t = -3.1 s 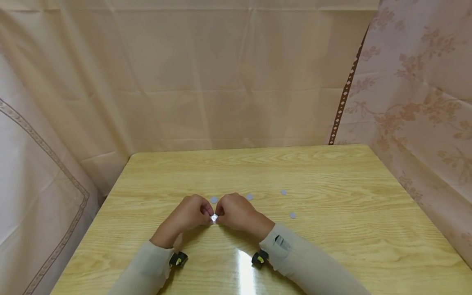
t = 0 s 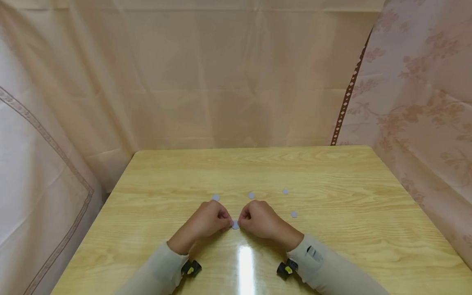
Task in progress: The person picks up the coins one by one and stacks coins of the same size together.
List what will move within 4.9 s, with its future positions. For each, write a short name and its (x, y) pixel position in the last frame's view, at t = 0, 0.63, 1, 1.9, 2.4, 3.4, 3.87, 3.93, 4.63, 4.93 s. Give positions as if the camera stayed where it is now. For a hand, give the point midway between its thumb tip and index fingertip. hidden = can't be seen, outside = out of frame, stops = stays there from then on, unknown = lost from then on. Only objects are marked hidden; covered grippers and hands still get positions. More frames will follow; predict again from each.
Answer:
left hand: (232, 225) (232, 225) (233, 225) (232, 226) (230, 224) (218, 184) (219, 188) (218, 189) (217, 193) (218, 197)

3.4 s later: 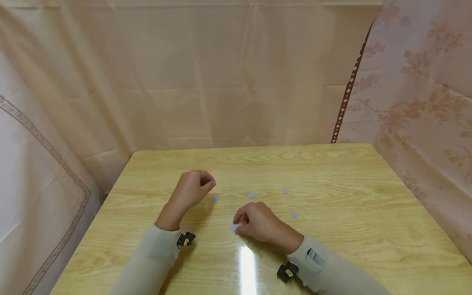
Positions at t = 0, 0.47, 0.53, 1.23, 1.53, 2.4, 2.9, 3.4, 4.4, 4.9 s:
left hand: (216, 184) (217, 188) (216, 189) (215, 193) (216, 197) (215, 199) stops

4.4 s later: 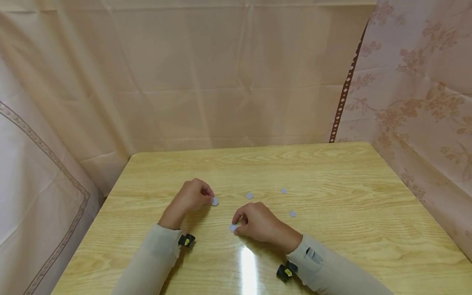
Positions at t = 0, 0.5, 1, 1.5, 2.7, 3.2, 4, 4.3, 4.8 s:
large silver coin: (215, 202) (217, 204) (221, 208) (225, 212) (230, 220) (230, 221) (233, 224) stops
left hand: (214, 200) (215, 202) (219, 205) (223, 209) (227, 217) (228, 218) (230, 222) (230, 225) (230, 227)

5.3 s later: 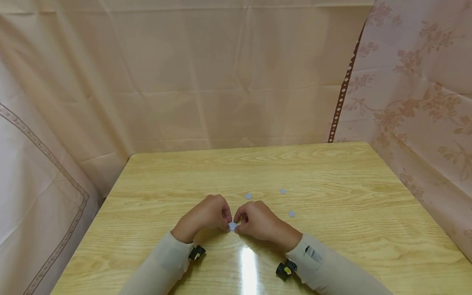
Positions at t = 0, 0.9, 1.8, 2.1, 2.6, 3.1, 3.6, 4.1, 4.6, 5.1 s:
large silver coin: (232, 226) (221, 225) (214, 224) stops
left hand: (229, 227) (219, 226) (212, 224) stops
right hand: (236, 227) (224, 226) (217, 223) (220, 219) (231, 211) (244, 207) (249, 211) stops

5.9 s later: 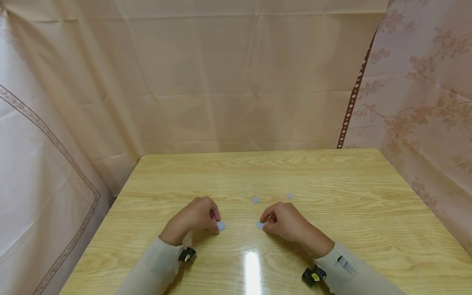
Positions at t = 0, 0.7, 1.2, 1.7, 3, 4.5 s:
left hand: (219, 227) (227, 214) (241, 206) (252, 201) (261, 201) (257, 203)

